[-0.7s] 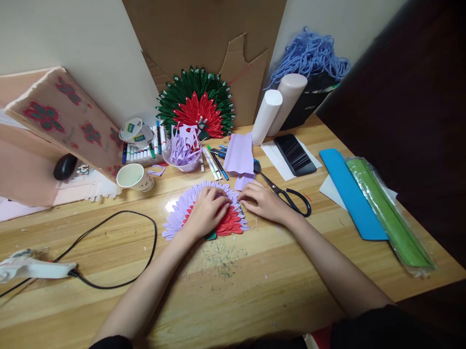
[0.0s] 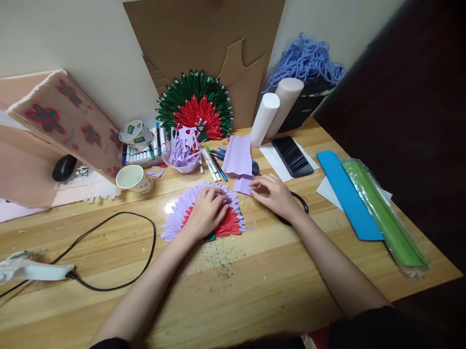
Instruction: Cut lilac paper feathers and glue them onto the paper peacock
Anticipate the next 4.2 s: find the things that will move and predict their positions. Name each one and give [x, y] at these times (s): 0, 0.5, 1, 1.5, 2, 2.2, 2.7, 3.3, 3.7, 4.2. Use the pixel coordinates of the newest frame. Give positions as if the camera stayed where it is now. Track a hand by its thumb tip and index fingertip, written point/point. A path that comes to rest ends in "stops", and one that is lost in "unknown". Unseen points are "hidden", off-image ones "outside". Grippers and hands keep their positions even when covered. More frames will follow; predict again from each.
small folded lilac paper piece: [245, 185] [251, 192] [267, 218] [263, 220] [260, 221] stops
left hand: [227, 205]/[230, 200] [238, 199]/[238, 208] [272, 196]/[267, 201] [261, 226]/[260, 198] [276, 206]/[277, 203] [271, 206]/[274, 204] [262, 202]/[262, 206] [280, 208]/[280, 209] [281, 213]/[284, 216] [275, 218]/[278, 221]
right hand: [251, 191]/[249, 189] [261, 195]/[259, 197] [275, 209]/[274, 207] [273, 228]/[267, 213] [280, 202]/[274, 201] [278, 203]/[272, 201] [271, 212]/[264, 199] [277, 208]/[283, 205] [280, 209]/[286, 210] [273, 213]/[280, 212]

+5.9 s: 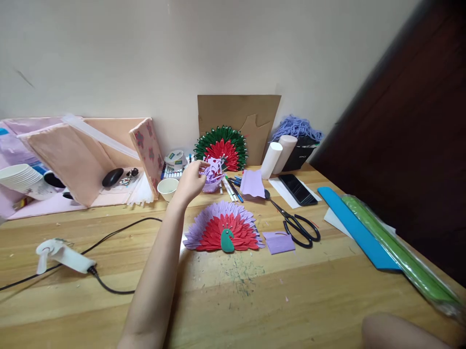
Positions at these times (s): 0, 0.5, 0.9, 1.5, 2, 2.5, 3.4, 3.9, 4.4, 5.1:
lilac and red paper peacock: [224, 229] [224, 229] [224, 228] [223, 229] [223, 229] [225, 237] [227, 238] [220, 209] [233, 188] [213, 173]
left hand: [200, 177]/[209, 168] [217, 199]/[217, 197] [216, 209]/[211, 208] [216, 205]/[209, 200] [215, 213]/[210, 203] [221, 214]/[213, 214] [222, 208]/[215, 209] [216, 177]/[212, 180] [215, 184]/[211, 183] [197, 175]/[194, 174]

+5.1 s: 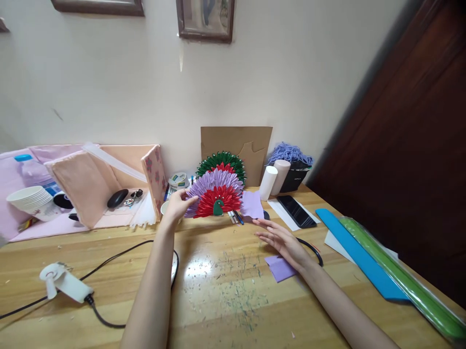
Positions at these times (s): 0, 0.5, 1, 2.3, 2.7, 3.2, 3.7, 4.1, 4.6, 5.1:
lilac and red paper peacock: [216, 195] [218, 207] [218, 213] stops
small folded lilac paper piece: [280, 268] [280, 268] [279, 263] [268, 234] [272, 230] [267, 229] [258, 211] [253, 205] [268, 214] [268, 217]
black scissors: [307, 247] [307, 247] [307, 247] [307, 247] [307, 247] [294, 245] [294, 237] [285, 243] [273, 250] [272, 250]
left hand: [201, 197]/[198, 196] [197, 207]/[196, 201] [200, 197]/[201, 192] [270, 237]/[263, 225] [268, 233]/[264, 233] [266, 235]/[261, 231] [254, 212]/[249, 213] [248, 203]/[243, 203] [262, 213]/[256, 214] [262, 215]/[255, 220]
right hand: [269, 228]/[260, 221] [265, 232]/[262, 231] [283, 261]/[278, 251] [267, 236]/[269, 242] [270, 234]/[267, 238] [285, 237]/[286, 238] [296, 243]/[303, 244] [293, 229]/[271, 249] [279, 237]/[255, 257] [281, 239]/[255, 258]

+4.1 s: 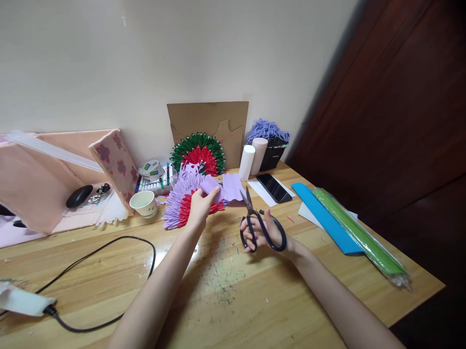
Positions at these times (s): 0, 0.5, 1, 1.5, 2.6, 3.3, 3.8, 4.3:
small folded lilac paper piece: [210, 188] [224, 196] [224, 198] [221, 196] [224, 198] [219, 194] [224, 197] [226, 199]
black scissors: [256, 222] [245, 231] stops
left hand: [221, 187]/[218, 187] [235, 195]/[231, 197] [236, 197]/[230, 203] [232, 197]/[227, 201] [231, 201]/[227, 205] [227, 197]/[221, 199] [231, 205]/[224, 201] [230, 203]/[222, 198]
right hand: [265, 207]/[245, 229] [252, 217]/[231, 238] [254, 218]/[231, 240] [238, 227]/[236, 237] [241, 227]/[236, 239] [236, 229]/[236, 240] [250, 227]/[234, 242] [241, 228]/[236, 240]

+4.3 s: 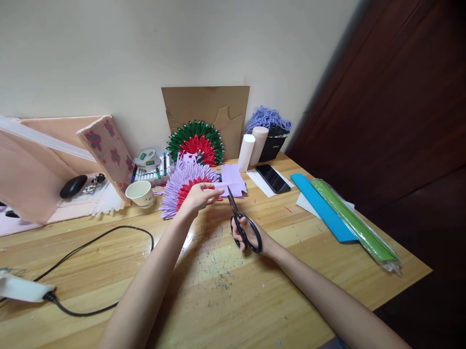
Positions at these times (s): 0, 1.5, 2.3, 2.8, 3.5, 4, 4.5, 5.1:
small folded lilac paper piece: [224, 189] [229, 196] [228, 201] [226, 203] [228, 198] [229, 210] stops

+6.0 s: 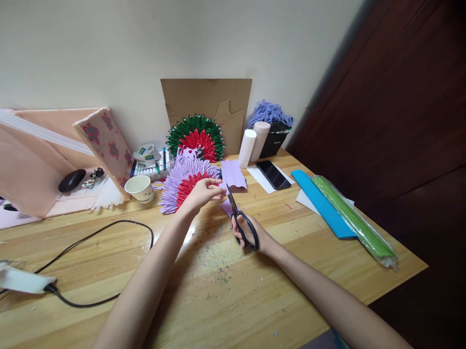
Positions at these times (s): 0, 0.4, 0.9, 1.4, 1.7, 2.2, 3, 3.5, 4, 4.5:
small folded lilac paper piece: [227, 207] [229, 207] [240, 214] stops
black scissors: [238, 216] [240, 214] [260, 211] stops
small lilac paper feather: hidden hidden [225, 189] [245, 196] [246, 198] [250, 195] [250, 197] [250, 196] [249, 201] [247, 201]
left hand: [228, 191]/[223, 183] [228, 191]/[226, 187] [228, 188]/[227, 191] [248, 196]/[246, 194] [248, 199]/[247, 196] [249, 198]/[250, 197] [251, 198]/[250, 196] [247, 199]/[252, 198] [248, 203]/[250, 205] [247, 194]/[246, 196]
right hand: [232, 213]/[233, 227] [234, 211]/[235, 222] [259, 218]/[267, 216] [247, 202]/[247, 198] [249, 199]/[249, 197] [252, 198]/[251, 198] [251, 200]/[252, 198] [254, 199]/[251, 197] [253, 202]/[252, 202] [254, 202]/[253, 203]

